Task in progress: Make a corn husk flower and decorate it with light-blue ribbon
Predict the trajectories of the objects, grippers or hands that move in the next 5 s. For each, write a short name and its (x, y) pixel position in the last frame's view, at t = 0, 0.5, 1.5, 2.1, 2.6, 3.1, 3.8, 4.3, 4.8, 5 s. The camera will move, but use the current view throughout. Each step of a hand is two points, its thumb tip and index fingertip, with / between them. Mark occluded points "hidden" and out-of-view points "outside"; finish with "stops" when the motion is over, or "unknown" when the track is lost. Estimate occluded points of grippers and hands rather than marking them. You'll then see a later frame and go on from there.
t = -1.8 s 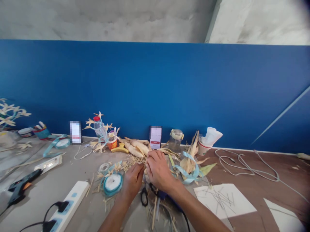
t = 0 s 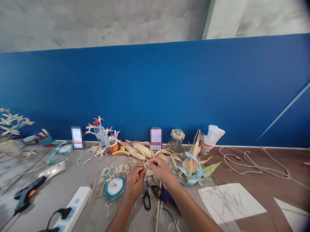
broad dried corn husk: (150, 173) (150, 173) (150, 173) (150, 173) (150, 173) (150, 173) (150, 173) (150, 173) (150, 173) (147, 162)
small corn husk flower piece: (145, 166) (147, 167) (144, 166) (146, 168) (140, 164) (135, 161) stops
right hand: (148, 163)/(148, 166) (147, 160)/(150, 166) (147, 161)/(149, 167) (148, 157)/(151, 163) (150, 163)/(150, 170) (139, 189)/(136, 188) (145, 179)/(144, 179) (162, 170)/(158, 172) (153, 169)/(152, 168) (155, 163)/(154, 163)

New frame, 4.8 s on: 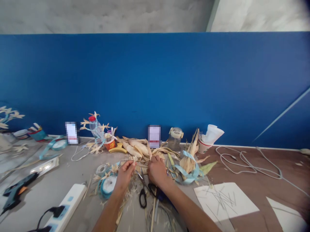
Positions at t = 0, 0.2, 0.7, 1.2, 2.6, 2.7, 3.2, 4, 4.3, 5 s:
broad dried corn husk: (144, 170) (144, 163) (153, 152) (145, 171) (149, 161) (148, 161) (150, 162) (150, 163) (145, 160) (135, 164)
left hand: (137, 162)/(137, 167) (135, 162)/(136, 166) (138, 166)/(137, 165) (134, 168)/(135, 161) (142, 167)/(142, 166) (141, 166)/(142, 164) (143, 167)/(144, 165) (143, 170)/(142, 164) (138, 164)/(138, 163) (132, 162)/(132, 162)
right hand: (150, 168)/(149, 166) (152, 161)/(151, 161) (157, 158)/(157, 151) (158, 164)/(151, 161) (144, 171)/(146, 174) (144, 170)/(147, 174) (147, 167)/(150, 171) (147, 166)/(150, 169) (148, 168)/(148, 170) (147, 197)/(145, 181)

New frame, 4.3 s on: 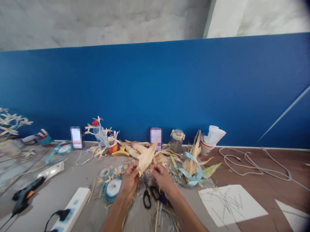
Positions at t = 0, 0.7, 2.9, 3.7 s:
black-handled scissors: (149, 191) (146, 183) (150, 188) (151, 184)
right hand: (150, 170)/(151, 172) (150, 200)/(148, 184) (151, 191)/(147, 185) (149, 187)/(148, 187)

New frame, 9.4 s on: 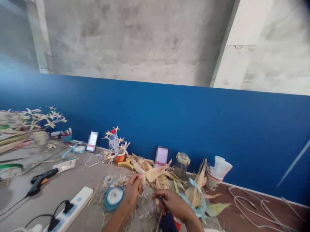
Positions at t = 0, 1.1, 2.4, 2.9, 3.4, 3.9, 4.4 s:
broad dried corn husk: (154, 174) (153, 169) (157, 180) (156, 181) (149, 180) (151, 177) (152, 179)
left hand: (143, 175)/(141, 180) (144, 175)/(142, 181) (146, 177)/(145, 181) (147, 179)/(147, 182) (141, 177)/(142, 177) (144, 182)/(147, 181) (143, 181)/(146, 181)

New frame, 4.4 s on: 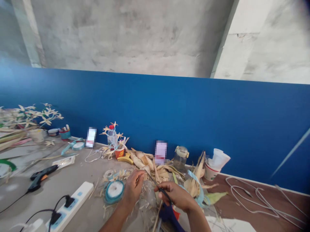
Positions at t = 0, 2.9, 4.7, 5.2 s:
black-handled scissors: (159, 187) (148, 186) (157, 178) (157, 178)
broad dried corn husk: (151, 173) (149, 174) (151, 180) (152, 181)
right hand: (159, 196)/(155, 194) (145, 191)/(145, 193) (151, 180)/(153, 170) (152, 180)/(153, 171)

